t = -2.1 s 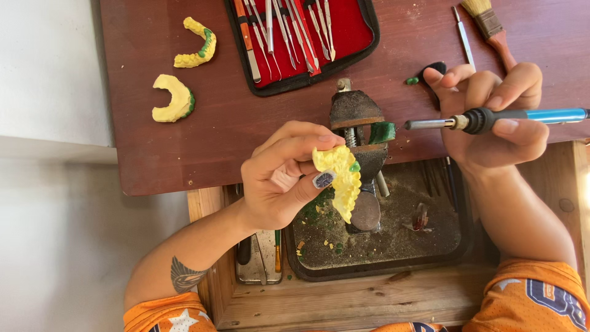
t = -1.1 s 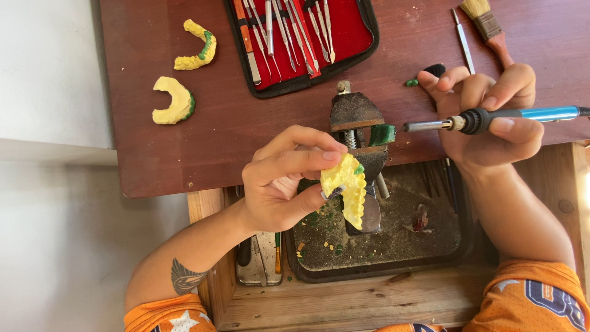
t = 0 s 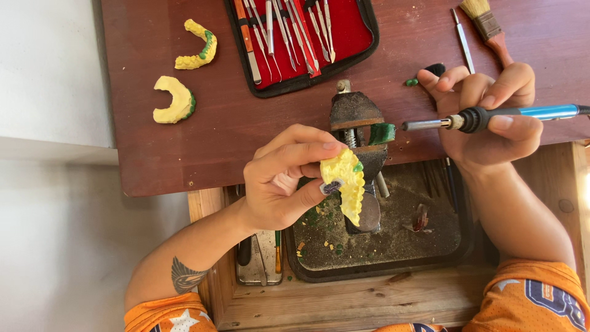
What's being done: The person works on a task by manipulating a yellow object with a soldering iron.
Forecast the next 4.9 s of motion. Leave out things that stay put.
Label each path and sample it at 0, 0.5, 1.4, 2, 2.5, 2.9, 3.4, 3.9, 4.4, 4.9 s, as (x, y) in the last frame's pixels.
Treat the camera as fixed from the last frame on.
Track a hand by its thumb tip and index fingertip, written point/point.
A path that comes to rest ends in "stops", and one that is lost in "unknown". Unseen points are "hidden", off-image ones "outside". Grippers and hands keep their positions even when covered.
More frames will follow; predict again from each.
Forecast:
blue soldering iron: (493, 118) (480, 163) (473, 162) stops
left hand: (325, 184)/(332, 151) (325, 185)/(329, 152) (333, 193)/(332, 176) (335, 198)/(332, 185) stops
right hand: (495, 123)/(492, 105) (476, 172)/(485, 154) (471, 168)/(476, 152) (471, 170)/(476, 153) (472, 170)/(477, 153) (471, 170)/(474, 153) (474, 168)/(478, 151) stops

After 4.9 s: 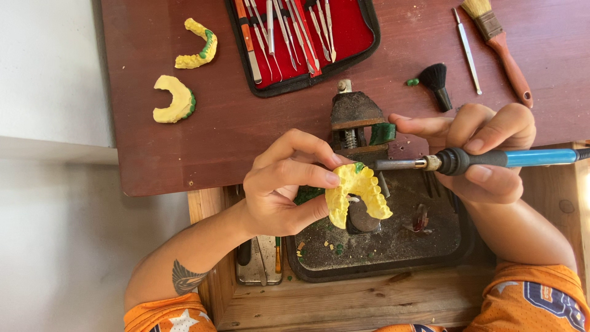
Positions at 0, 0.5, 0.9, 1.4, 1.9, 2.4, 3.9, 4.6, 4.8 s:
blue soldering iron: (475, 160) (474, 161) (473, 161) (476, 159) (475, 159) (475, 158) (501, 112) stops
left hand: (335, 198)/(333, 183) (334, 197)/(332, 181) (334, 198)/(332, 180) (334, 198)/(332, 180) (332, 197)/(332, 180) (333, 196)/(331, 178) (327, 189)/(331, 155) (327, 185)/(332, 150) (326, 184)/(332, 149)
right hand: (474, 168)/(480, 152) (474, 169)/(480, 152) (472, 168)/(477, 151) (474, 165)/(482, 148) (471, 164)/(477, 149) (472, 166)/(477, 149) (504, 117)/(499, 99) (498, 118)/(493, 102) (498, 119)/(493, 102)

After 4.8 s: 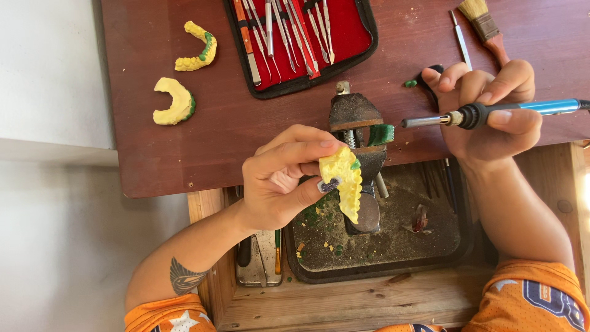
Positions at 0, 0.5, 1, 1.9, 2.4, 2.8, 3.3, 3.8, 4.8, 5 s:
blue soldering iron: (493, 113) (493, 113) (493, 113) (478, 155) (472, 158) stops
left hand: (325, 183)/(331, 148) (323, 178)/(330, 142) (323, 177)/(331, 137) (319, 181)/(327, 150) (325, 192)/(328, 171) (328, 193)/(330, 182) (331, 197)/(334, 184) (331, 196)/(334, 182) (332, 194)/(332, 182) (331, 192)/(331, 178)
right hand: (495, 119)/(489, 102) (495, 117)/(490, 101) (495, 116)/(488, 102) (475, 163)/(477, 145) (470, 164)/(470, 149) stops

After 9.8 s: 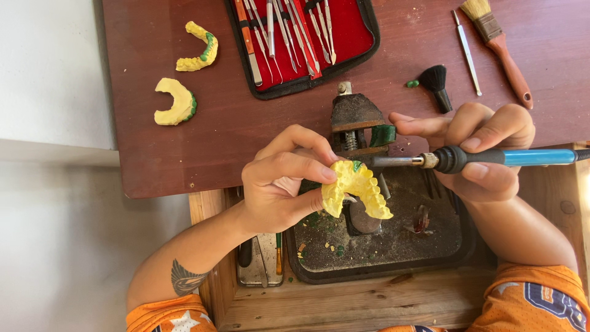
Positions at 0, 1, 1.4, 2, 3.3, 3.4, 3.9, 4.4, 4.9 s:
left hand: (331, 194)/(330, 176) (330, 191)/(329, 159) (331, 190)/(328, 160) (329, 191)/(329, 164) stops

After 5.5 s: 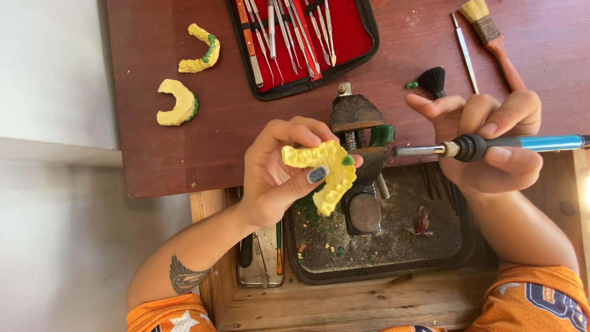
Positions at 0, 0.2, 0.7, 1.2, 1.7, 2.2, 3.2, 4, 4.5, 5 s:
blue soldering iron: (490, 147) (491, 143) (501, 136) (496, 125) (493, 126) (493, 125) (474, 160) stops
left hand: (318, 172)/(314, 147) (316, 167)/(314, 140) (317, 165)/(317, 137) (318, 167)/(323, 141) (317, 169)/(322, 145) (319, 169)/(324, 142) (325, 191)/(312, 165) stops
right hand: (492, 155)/(490, 136) (494, 150)/(493, 130) (505, 143)/(504, 123) (499, 130)/(495, 113) (495, 132)/(492, 113) (497, 131)/(493, 113) (470, 171)/(474, 150) stops

